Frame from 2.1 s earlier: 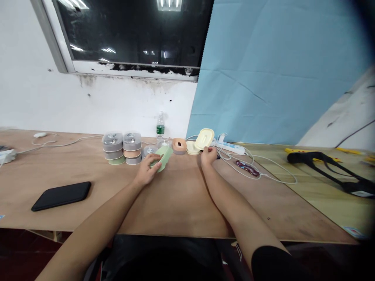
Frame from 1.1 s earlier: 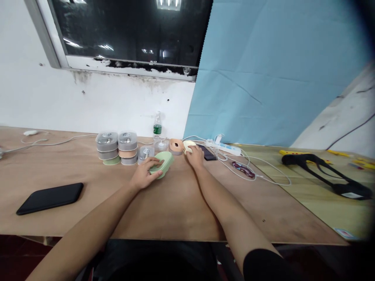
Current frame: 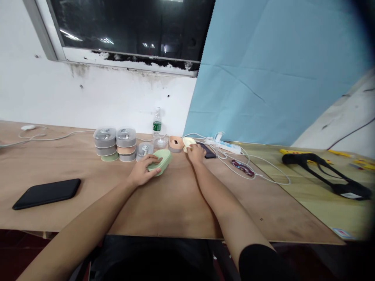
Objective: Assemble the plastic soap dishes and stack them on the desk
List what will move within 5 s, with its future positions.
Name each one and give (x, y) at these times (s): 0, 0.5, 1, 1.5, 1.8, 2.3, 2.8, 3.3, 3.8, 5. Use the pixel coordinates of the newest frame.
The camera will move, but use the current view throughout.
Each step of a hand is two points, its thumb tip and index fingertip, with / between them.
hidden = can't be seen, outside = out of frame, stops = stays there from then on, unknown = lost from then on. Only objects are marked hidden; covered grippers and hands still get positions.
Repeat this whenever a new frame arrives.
green soap dish body: (160, 161) (152, 150) (151, 149) (154, 144) (177, 135) (177, 140) (178, 140) (183, 133) (178, 140) (176, 140)
left hand: (160, 170)/(161, 163) (154, 161)/(153, 152) (153, 160)/(152, 151) (154, 161)/(153, 150) (156, 162)/(155, 154) (157, 164)/(157, 159) (157, 167)/(155, 159) stops
right hand: (189, 148)/(190, 146) (160, 163)/(158, 152) (156, 167)/(156, 155) (162, 158)/(161, 151) (176, 148)/(178, 142) (183, 145)/(180, 140) (178, 147)/(180, 140) (183, 141)/(188, 138) (180, 144)/(182, 141) (180, 148)/(181, 141)

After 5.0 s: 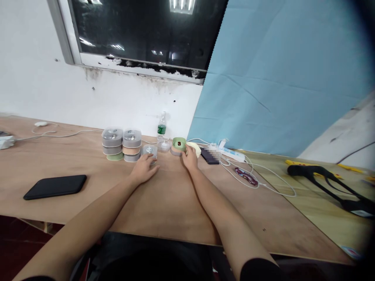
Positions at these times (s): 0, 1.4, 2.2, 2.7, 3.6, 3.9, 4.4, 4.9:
clear soap dish lid: (149, 149) (152, 153) (153, 153) (151, 154) (159, 145) (158, 135) (163, 145) (161, 144)
left hand: (158, 167)/(157, 161) (158, 169)/(155, 156) (157, 167)/(154, 156) (154, 164)/(152, 155) (158, 159)/(154, 146) (158, 160)/(155, 148) (158, 168)/(153, 158) (158, 168)/(153, 159)
right hand: (184, 152)/(185, 145) (187, 155)/(193, 150) (190, 153)/(194, 148) (171, 156)/(168, 154) (151, 161)/(150, 152) (158, 146)/(156, 145) (169, 146)/(166, 145) (165, 144)/(164, 142)

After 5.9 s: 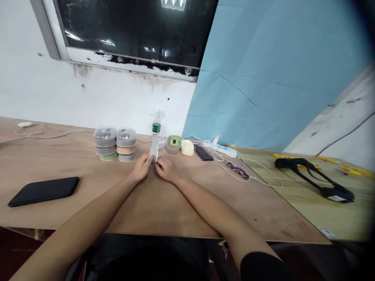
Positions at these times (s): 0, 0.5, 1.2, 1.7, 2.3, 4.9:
gray soap dish body: (154, 148) (145, 151) (150, 151) (150, 151) (150, 152) (175, 139)
cream soap dish base: hidden (150, 150) (194, 137) (190, 144) stops
left hand: (153, 156)/(157, 156) (146, 152)/(155, 154) (156, 161)/(152, 148) (156, 162)/(152, 148) (156, 163)/(153, 149) (153, 141)/(152, 132)
right hand: (156, 165)/(155, 166) (158, 166)/(154, 163) (198, 145)/(196, 145) (193, 147)/(193, 148) (188, 149)/(190, 150) (184, 149)/(184, 151)

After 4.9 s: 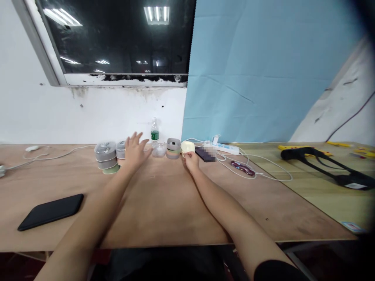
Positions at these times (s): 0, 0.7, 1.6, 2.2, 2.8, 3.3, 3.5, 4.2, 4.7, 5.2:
clear soap dish lid: (122, 146) (156, 162) (150, 166) (154, 152) (156, 148) stops
gray soap dish body: (121, 152) (158, 168) (150, 172) (149, 175) (151, 170) (149, 167) (145, 158) (162, 138) (170, 140) (170, 142)
cream soap dish base: hidden hidden (151, 182) (146, 185) (151, 181) (149, 178) (149, 178) (153, 172) stops
left hand: (151, 150)/(149, 141) (158, 179)/(161, 163) (154, 171)/(149, 159) (151, 165)/(149, 154) (158, 176)/(151, 166) (156, 172)/(150, 165) (149, 165)/(147, 159) (160, 179)/(156, 166) (160, 181)/(156, 169) (160, 182)/(155, 169)
right hand: (184, 153)/(184, 155) (180, 155)/(181, 157) (165, 167)/(162, 165) (147, 167)/(145, 165) (161, 147)/(160, 144) (163, 160)/(160, 157) (166, 164)/(164, 159) (168, 153)/(168, 152) (176, 144)/(172, 142) (176, 145)/(173, 143)

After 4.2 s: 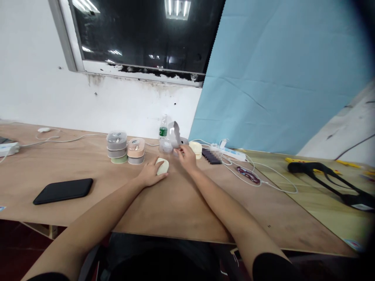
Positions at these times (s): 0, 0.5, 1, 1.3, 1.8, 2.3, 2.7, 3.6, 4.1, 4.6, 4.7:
gray soap dish body: (175, 134) (180, 138) stops
cream soap dish base: (162, 165) (162, 166) (161, 166) (161, 165) (168, 157) (188, 141) (206, 146) (198, 145) (196, 145) stops
clear soap dish lid: (136, 144) (136, 144) (136, 144) (136, 144) (136, 144) (136, 144) (136, 144) (136, 144) (137, 143) (142, 147) (150, 150)
peach soap dish body: (136, 150) (136, 150) (136, 150) (136, 150) (136, 150) (136, 150) (136, 150) (136, 150) (140, 150) (144, 153) (152, 156)
left hand: (167, 174)/(164, 160) (166, 176)/(163, 163) (166, 176)/(162, 164) (166, 175)/(162, 163) (163, 165)/(160, 151) (169, 175)/(167, 155) (168, 173)/(166, 156) (163, 168)/(163, 156) (144, 156)/(141, 145) (149, 159)/(148, 151) (152, 161)/(152, 154)
right hand: (178, 150)/(177, 149) (185, 142)/(181, 139) (185, 143)/(181, 141) (184, 145)/(181, 141) (161, 176)/(162, 169) (186, 153)/(187, 155) (207, 148)/(206, 149) (199, 151)/(203, 147) (198, 153)/(203, 146) (201, 152)/(201, 147) (198, 152)/(197, 147)

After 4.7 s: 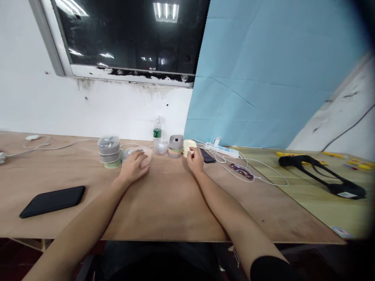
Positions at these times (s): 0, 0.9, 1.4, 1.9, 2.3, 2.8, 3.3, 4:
clear soap dish lid: (143, 153) (149, 156) (153, 146) (158, 144) stops
peach soap dish body: (145, 159) (154, 176) (154, 176) (159, 171) (159, 168) (153, 157) (146, 153) (150, 155)
cream soap dish base: hidden hidden hidden hidden hidden (156, 166) (191, 133) hidden
left hand: (146, 165)/(146, 156) (140, 153)/(146, 151) (149, 156)/(148, 150) (163, 182)/(162, 168) (160, 174)/(159, 164) (152, 161)/(155, 156) (144, 157)/(147, 155) (148, 160)/(148, 154)
right hand: (191, 152)/(190, 147) (153, 169)/(152, 162) (149, 153)/(149, 154) (161, 141)/(160, 141) (169, 158)/(167, 158) (154, 175)/(155, 177) (192, 145)/(190, 144) unknown

